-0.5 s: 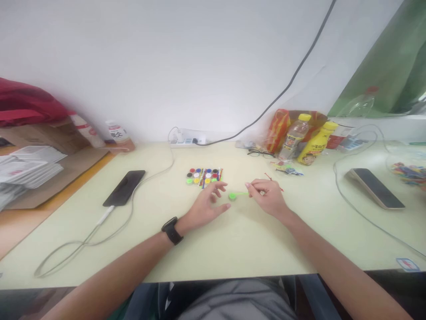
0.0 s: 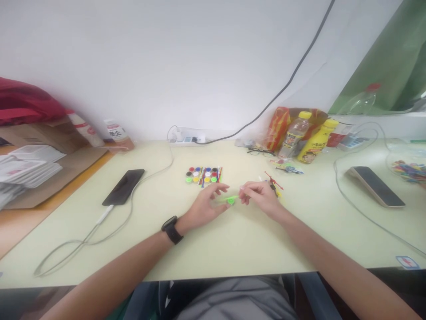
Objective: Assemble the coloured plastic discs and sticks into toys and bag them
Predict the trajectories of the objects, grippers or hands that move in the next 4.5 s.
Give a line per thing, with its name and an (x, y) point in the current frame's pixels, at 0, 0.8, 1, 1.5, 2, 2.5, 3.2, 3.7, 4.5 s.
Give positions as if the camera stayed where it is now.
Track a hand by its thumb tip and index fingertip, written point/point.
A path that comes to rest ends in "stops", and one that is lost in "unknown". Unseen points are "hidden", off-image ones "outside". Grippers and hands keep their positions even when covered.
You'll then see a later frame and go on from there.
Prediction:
bunch of coloured plastic sticks and discs: (274, 186) (274, 186) (274, 186) (274, 186) (274, 186) (274, 186) (274, 186) (270, 185) (255, 183)
left hand: (229, 205)/(229, 189) (229, 210)/(233, 204) (231, 216)/(234, 204) (223, 202)/(225, 183) (220, 201)/(225, 185) (221, 195)/(227, 186) (220, 194)/(223, 186) (220, 194)/(222, 187) (222, 197)/(225, 189)
right hand: (240, 188)/(241, 200) (235, 195)/(239, 203) (239, 193)/(238, 194) (248, 180)/(245, 197) (254, 173)/(258, 197) (252, 180)/(255, 186) (260, 183)/(260, 190) (262, 186)/(265, 180) (251, 186)/(245, 178)

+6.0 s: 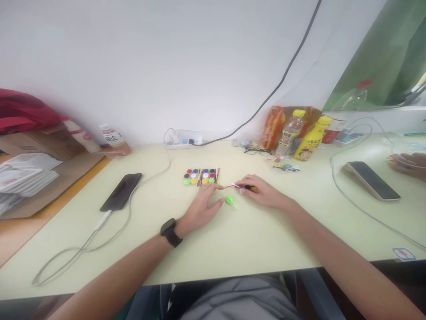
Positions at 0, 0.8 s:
bunch of coloured plastic sticks and discs: (248, 188) (238, 202)
left hand: (222, 200)/(224, 190) (229, 209)/(229, 192)
right hand: (242, 191)/(234, 186) (237, 212)/(231, 187)

